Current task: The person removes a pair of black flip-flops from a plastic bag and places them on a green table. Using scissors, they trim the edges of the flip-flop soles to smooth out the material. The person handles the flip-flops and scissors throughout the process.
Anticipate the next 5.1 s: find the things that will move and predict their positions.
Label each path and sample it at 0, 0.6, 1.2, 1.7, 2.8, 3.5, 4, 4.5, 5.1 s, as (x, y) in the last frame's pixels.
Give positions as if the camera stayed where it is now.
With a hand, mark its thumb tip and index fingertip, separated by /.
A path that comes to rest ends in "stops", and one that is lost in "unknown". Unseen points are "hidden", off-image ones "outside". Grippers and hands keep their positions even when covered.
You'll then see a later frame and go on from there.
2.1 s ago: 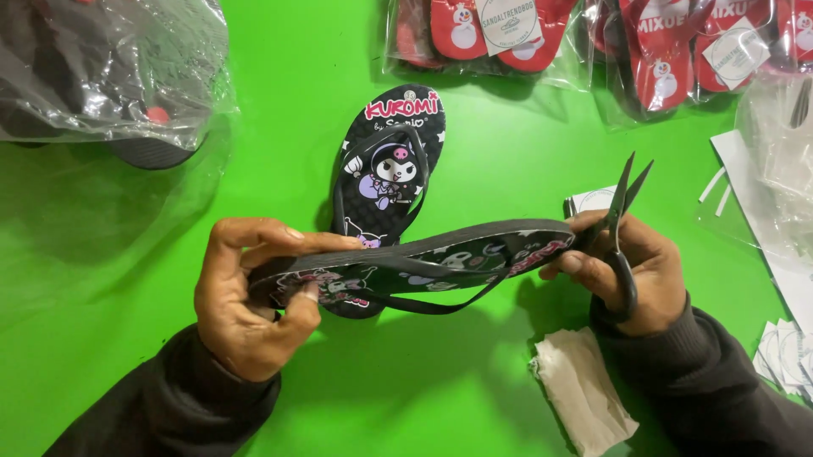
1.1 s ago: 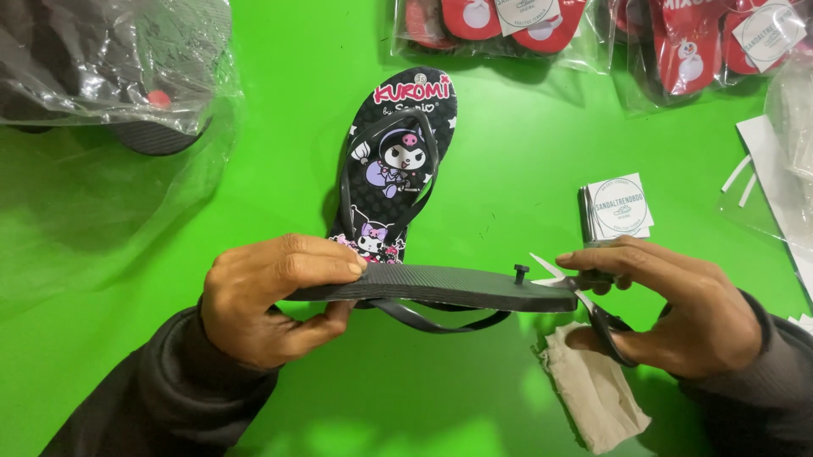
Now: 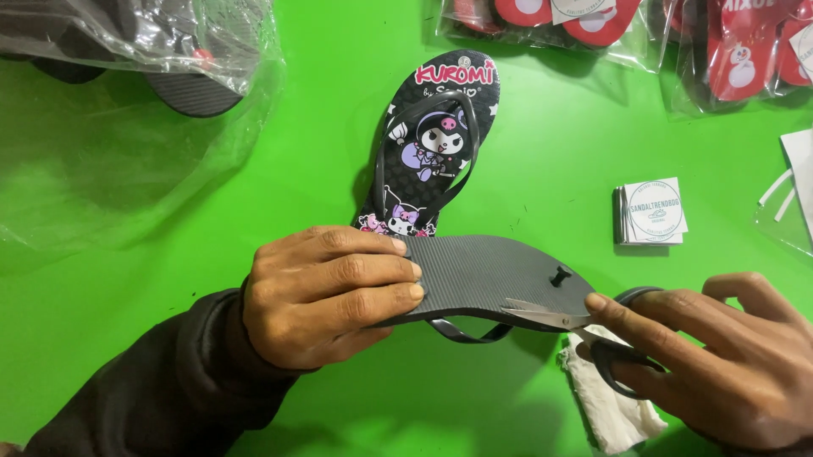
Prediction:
black Kuromi flip-flop: (438, 277) (440, 273) (437, 272) (435, 271) (432, 269) (431, 265) stops
black-handled scissors: (587, 328) (574, 327) (572, 326) (571, 322) (574, 320) (564, 313) (566, 310) (560, 307) (562, 303)
left hand: (404, 303)/(415, 297) (401, 301)/(415, 293) (398, 296)/(411, 288) (397, 290)/(410, 288) (402, 287)/(412, 288) (394, 285)/(405, 280) (393, 281)/(406, 277) stops
right hand: (600, 345)/(591, 299) (580, 350)/(584, 303) (589, 344)/(580, 301) (585, 345)/(578, 296) (606, 361)/(575, 291) (583, 334)/(571, 290) (577, 327)/(569, 282) (581, 321)/(566, 282) (579, 319)/(566, 272)

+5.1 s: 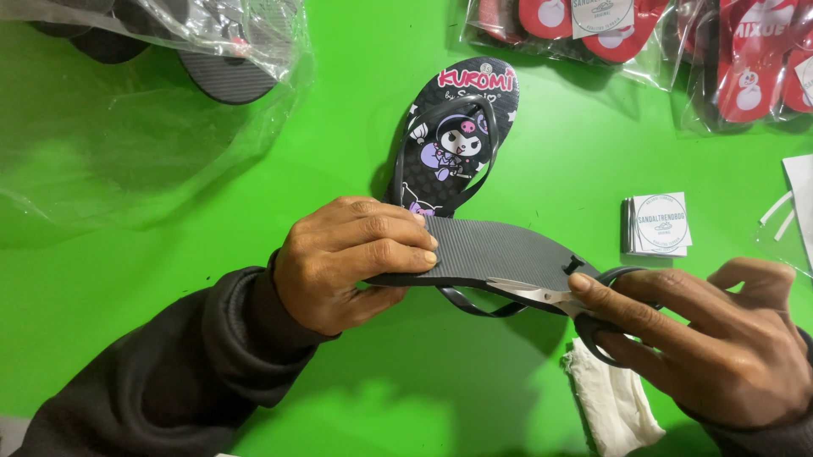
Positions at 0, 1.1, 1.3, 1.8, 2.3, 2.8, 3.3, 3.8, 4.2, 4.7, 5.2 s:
black Kuromi flip-flop: (453, 251) (454, 251) (454, 252) (453, 253) (452, 252) (453, 253) (453, 254) (477, 254) (529, 207) (507, 197) (477, 276)
black-handled scissors: (574, 303) (573, 301) (570, 301) (574, 302) (573, 301) (567, 302) (572, 299) (612, 262) (660, 246) (589, 241) (561, 243)
left hand: (412, 268)/(426, 263) (414, 267)/(427, 264) (415, 269)/(426, 263) (414, 273)/(428, 265) (412, 270)/(427, 264) (412, 268)/(427, 263) (412, 268)/(427, 263) (422, 265)/(425, 243) (441, 315)/(443, 308) (498, 364)/(509, 346) (424, 259)/(374, 135)
right hand: (589, 320)/(580, 272) (587, 320)/(575, 274) (589, 320)/(576, 277) (589, 318)/(578, 277) (590, 316)/(577, 270) (588, 324)/(576, 277) (588, 320)/(576, 272) (620, 275)/(631, 240) (628, 299)/(629, 230) (529, 292)/(567, 233) (539, 298)/(540, 241)

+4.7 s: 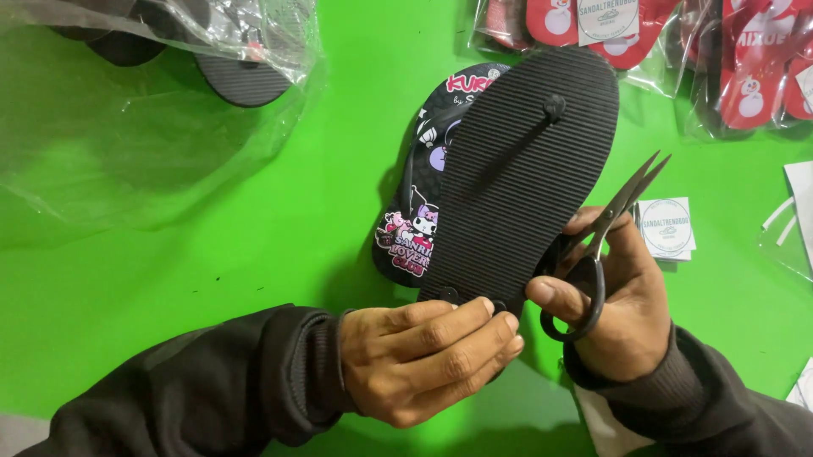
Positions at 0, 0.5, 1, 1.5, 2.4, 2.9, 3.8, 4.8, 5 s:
black Kuromi flip-flop: (514, 197) (484, 275) (459, 239) stops
black-handled scissors: (594, 241) (567, 243) (608, 297) (606, 304) (612, 305) (609, 299) (608, 291) stops
left hand: (507, 361)/(518, 343) (432, 258)/(384, 135) (405, 227)/(370, 165) (407, 227)/(365, 178) (410, 229)/(370, 181) stops
right hand: (535, 291)/(573, 233) (545, 297)/(546, 241) (618, 321)/(612, 276) (614, 330)/(619, 286) (614, 331)/(617, 282) (623, 318)/(622, 279) (616, 311)/(615, 270) (611, 321)/(614, 272) (612, 309)/(615, 269)

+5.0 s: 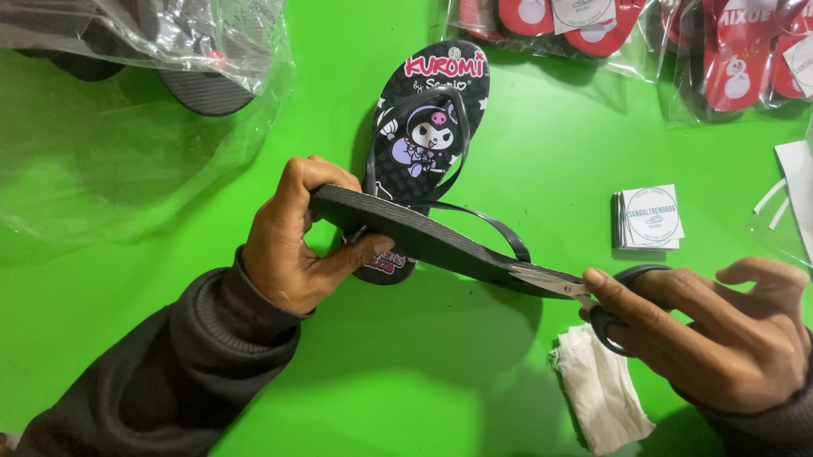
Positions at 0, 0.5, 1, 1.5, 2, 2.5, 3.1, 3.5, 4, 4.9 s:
black-handled scissors: (588, 293) (590, 295) (588, 293) (578, 293) (580, 291) (576, 288) (577, 286) (583, 284) (624, 298) (603, 332)
right hand: (597, 310)/(597, 270) (594, 325)/(599, 274) (593, 315)/(594, 274) (584, 315)/(584, 273) (589, 304)/(585, 268) (585, 310)/(581, 265) (581, 310)/(582, 264) (586, 307)/(591, 261) (619, 331)/(634, 280) (614, 346)/(609, 313)

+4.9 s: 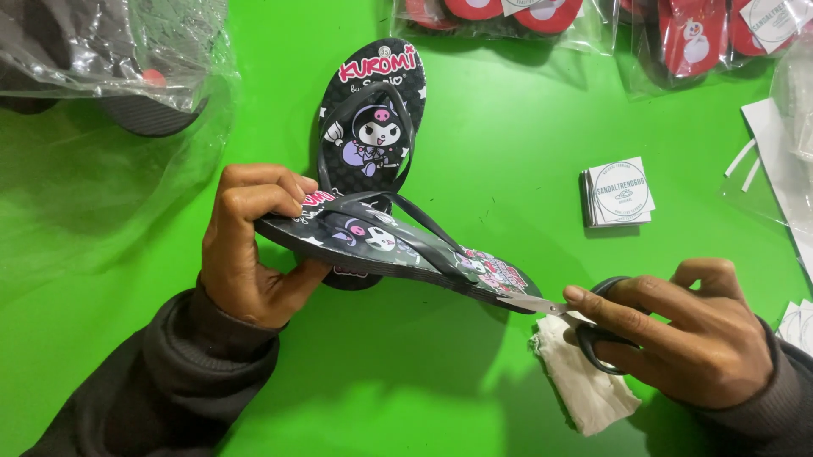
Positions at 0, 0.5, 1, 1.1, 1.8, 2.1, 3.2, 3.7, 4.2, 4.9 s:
black Kuromi flip-flop: (400, 251) (401, 250) (400, 251) (400, 251) (388, 232) (387, 229) (407, 230) (410, 230) (411, 231) (403, 242)
black-handled scissors: (574, 314) (577, 312) (573, 312) (573, 312) (595, 264) (593, 259) (609, 269) (616, 277) (615, 278) (592, 279)
left hand: (334, 246)/(291, 209) (333, 247)/(292, 211) (334, 244)/(291, 211) (332, 245)/(292, 210) (308, 229)/(264, 190) (307, 224)/(265, 188) (308, 212)/(279, 186) (308, 210)/(278, 182) (307, 210)/(278, 181) (311, 220)/(285, 192)
right hand: (587, 326)/(577, 294) (587, 331)/(581, 294) (589, 325)/(576, 292) (588, 321)/(574, 291) (596, 305)/(608, 247) (592, 302)/(608, 246) (588, 311)/(624, 256) (594, 320)/(625, 262) (599, 323)/(626, 265) (596, 298)/(599, 269)

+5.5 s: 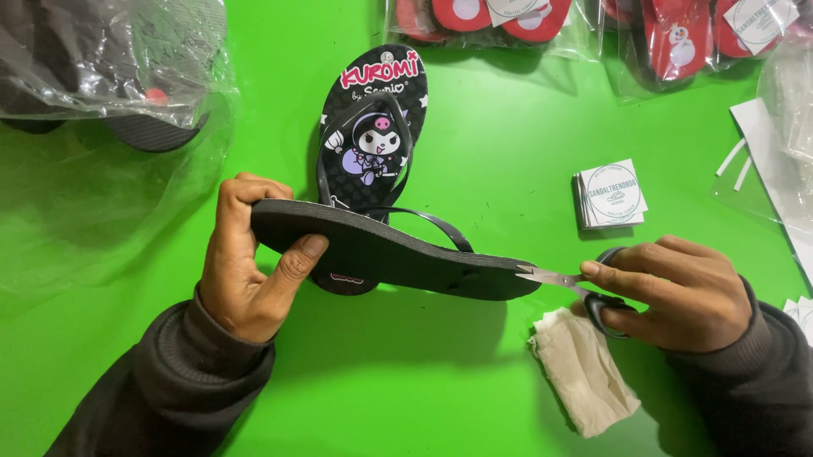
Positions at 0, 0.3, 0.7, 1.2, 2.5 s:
black Kuromi flip-flop: (394, 255) (394, 256) (393, 258) (393, 251) (380, 214)
black-handled scissors: (582, 283) (584, 286) (587, 294) (583, 279) (566, 261)
left hand: (312, 238)/(283, 205) (313, 238)/(284, 208) (312, 242)/(283, 209) (316, 240)/(283, 205) (305, 229)/(281, 178)
right hand: (586, 293)/(586, 273) (587, 306)/(586, 276) (598, 312)/(587, 282) (590, 301)/(586, 267) (577, 288)/(576, 249)

